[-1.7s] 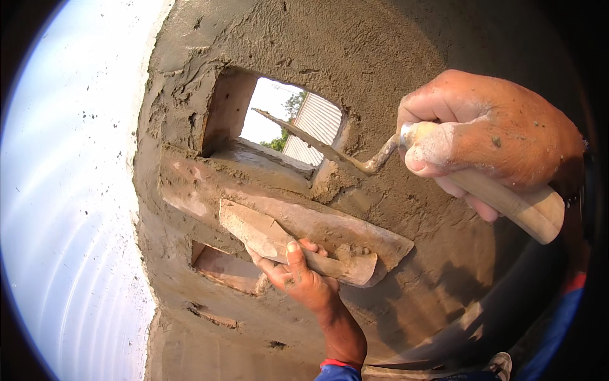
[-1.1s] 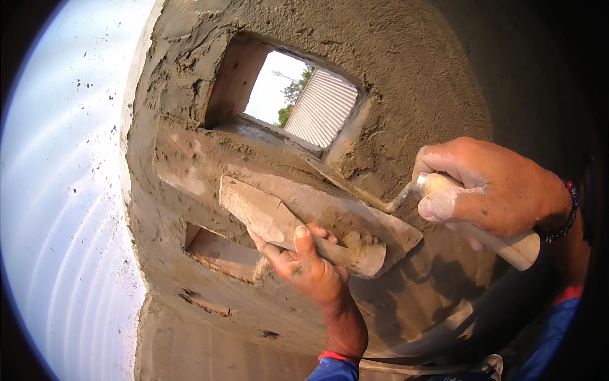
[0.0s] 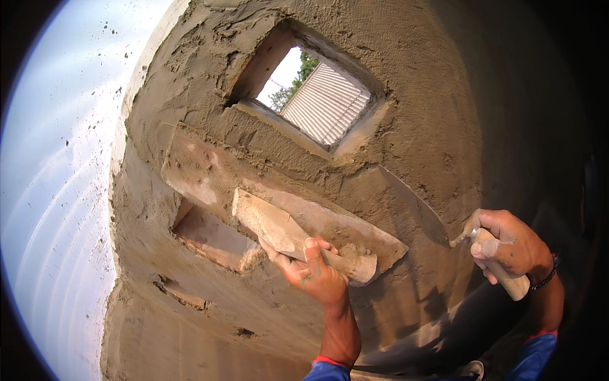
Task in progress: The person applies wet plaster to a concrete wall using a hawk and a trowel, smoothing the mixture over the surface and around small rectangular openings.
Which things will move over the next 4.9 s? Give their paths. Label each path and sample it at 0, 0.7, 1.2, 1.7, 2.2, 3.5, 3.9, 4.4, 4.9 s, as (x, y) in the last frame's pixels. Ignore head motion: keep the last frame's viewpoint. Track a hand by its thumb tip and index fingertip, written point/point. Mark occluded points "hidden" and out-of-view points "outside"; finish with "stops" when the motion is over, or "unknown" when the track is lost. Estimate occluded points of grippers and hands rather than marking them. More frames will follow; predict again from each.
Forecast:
wooden plastering float: (276, 211) (292, 281) (300, 302) (271, 252) (300, 215) (345, 234) (263, 199) (202, 173) (277, 207)
pointed steel trowel with wooden handle: (457, 240) (453, 256) (336, 202) (421, 254) (450, 255) (468, 267) (471, 256) (455, 260) (453, 268)
left hand: (311, 242)/(269, 236) (348, 317)/(308, 304) (335, 336)/(306, 328) (315, 305)/(285, 288) (346, 248)/(306, 235) (389, 264)/(349, 258) (315, 219)/(273, 217) (209, 162)/(198, 169) (330, 235)/(285, 229)
right hand: (476, 249)/(470, 247) (461, 275)/(462, 263) (356, 227)/(363, 216) (429, 273)/(438, 272) (449, 275)/(458, 274) (471, 282)/(477, 281) (474, 272)/(479, 272) (457, 274)/(462, 272) (457, 282)/(460, 281)

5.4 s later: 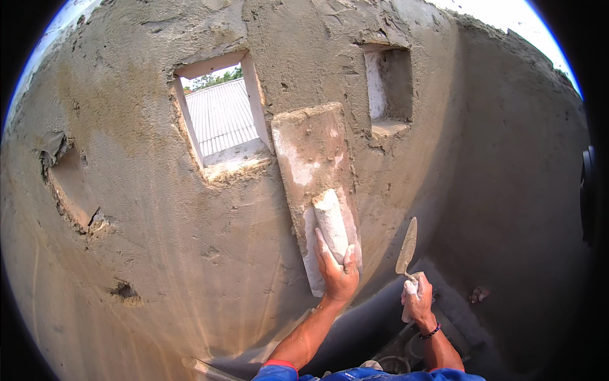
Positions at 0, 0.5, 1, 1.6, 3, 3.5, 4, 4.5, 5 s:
wooden plastering float: (319, 198) (321, 107) (321, 210) (319, 172) (293, 223) (311, 255) (306, 189) (314, 225) (304, 196)
left hand: (352, 245)/(320, 228) (356, 146)/(309, 122) (344, 253)/(313, 237) (354, 232)/(317, 213) (286, 271)/(276, 229) (292, 288)/(303, 256) (306, 228)/(302, 182) (301, 272)/(294, 235) (298, 248)/(286, 211)

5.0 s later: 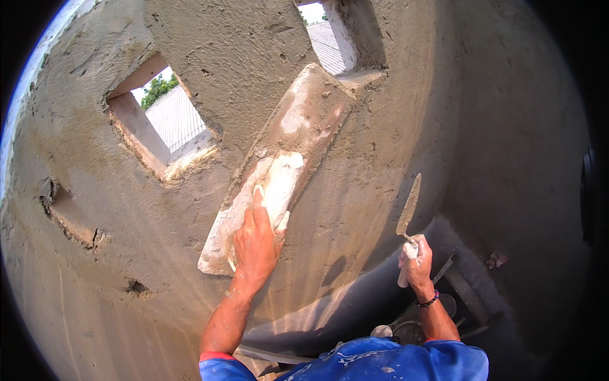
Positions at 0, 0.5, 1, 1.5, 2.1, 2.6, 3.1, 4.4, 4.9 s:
wooden plastering float: (276, 171) (304, 197) (317, 254) (308, 327) (212, 254) (197, 244) (236, 275) (196, 259) (218, 259)
pointed steel trowel with wooden handle: (403, 232) (421, 225) (422, 238) (409, 246) (392, 226) (358, 228) (318, 238) (299, 250) (299, 261)
left hand: (278, 227)/(256, 191) (301, 251)/(277, 228) (311, 282)/(308, 259) (312, 338)/(311, 322) (240, 293)/(209, 289) (229, 273)/(204, 272) (265, 294)/(241, 293) (229, 276)/(220, 280) (252, 278)/(233, 281)
right hand: (406, 244)/(406, 245) (422, 238)/(421, 238) (423, 248)/(423, 249) (409, 264)/(412, 257) (393, 242)/(396, 234) (357, 241)/(364, 232) (324, 254)/(331, 239) (305, 265)/(313, 255) (305, 278)/(311, 261)

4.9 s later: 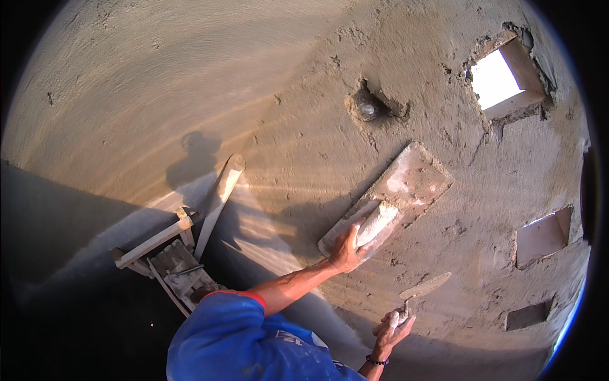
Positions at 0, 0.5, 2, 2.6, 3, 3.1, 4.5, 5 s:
wooden plastering float: (388, 205) (316, 204) (259, 179) (250, 169) (244, 144) (242, 137) (289, 170) (345, 174)
pointed steel trowel with wooden handle: (406, 300) (397, 290) (354, 139) (341, 159) (346, 153) (345, 148) (419, 252) (449, 289)
left hand: (370, 244)/(362, 220) (313, 233)/(308, 225) (263, 212)/(253, 203) (264, 216)/(251, 199) (253, 217)/(238, 201) (251, 217)/(236, 201) (286, 219)/(267, 193) (333, 218)/(330, 197)
right hand: (397, 312)/(402, 307) (390, 315)/(391, 307) (377, 118)/(358, 122) (334, 169)/(324, 166) (329, 132)/(319, 136) (328, 127)/(318, 132) (387, 265)/(394, 243) (424, 299)/(426, 296)

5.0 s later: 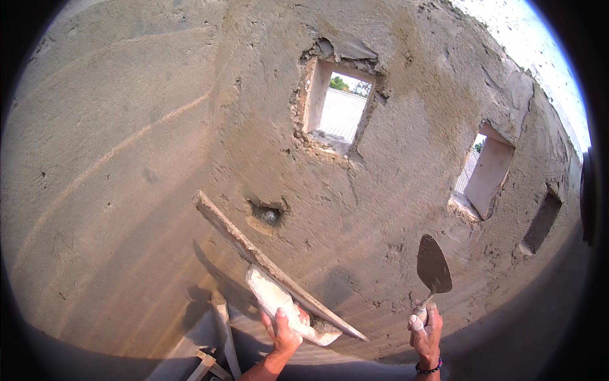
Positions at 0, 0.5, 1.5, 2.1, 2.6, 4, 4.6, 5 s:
wooden plastering float: (274, 276) (300, 233) (286, 253) (281, 256) (283, 258) (280, 266) (272, 270) (261, 278)
pointed steel trowel with wooden handle: (432, 291) (494, 181) (387, 68) (426, 69) (450, 75) (356, 127) (339, 102) (363, 104)
left hand: (281, 311)/(277, 296) (287, 268)/(316, 229) (276, 285)/(310, 268) (277, 292)/(303, 281) (280, 295)/(297, 282) (284, 303)/(283, 290) (271, 301)/(277, 290) (260, 309)/(267, 299)
right hand: (411, 316)/(417, 310) (476, 223)/(481, 203) (397, 94)/(409, 94) (426, 107)/(439, 105) (465, 108)/(467, 98) (381, 132)/(392, 144) (365, 114)/(369, 117) (332, 135)/(334, 131)

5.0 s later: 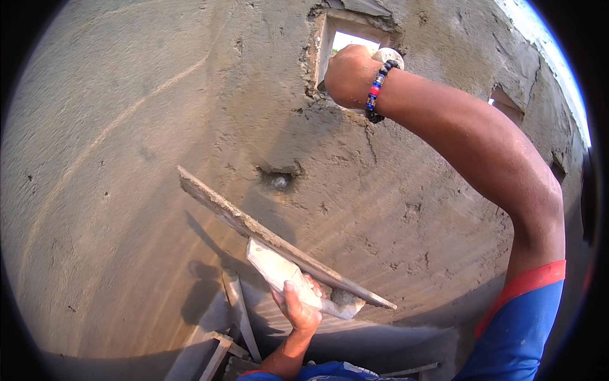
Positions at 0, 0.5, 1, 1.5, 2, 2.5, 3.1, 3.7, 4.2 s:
wooden plastering float: (281, 250) (274, 253) (265, 258) (261, 252) (252, 263) (250, 253) (255, 259) (258, 255) (254, 258)
pointed steel trowel with wooden handle: (381, 59) (353, 65) (360, 56) (333, 68) (348, 47) (377, 36) (392, 29) (361, 24) (324, 16)
left hand: (284, 283)/(288, 271) (274, 286)/(282, 275) (265, 289)/(273, 278) (261, 285)/(270, 274) (253, 294)/(258, 282) (254, 285)/(256, 274) (257, 289)/(254, 277) (267, 288)/(258, 274) (258, 290)/(256, 280)
right hand: (350, 92)/(351, 87) (380, 65)/(381, 62) (351, 89)/(349, 80) (361, 44)/(350, 46) (360, 86)/(354, 88) (414, 38)/(398, 36) (348, 69)/(347, 70) (421, 26)/(422, 27) (368, 7)/(366, 2)

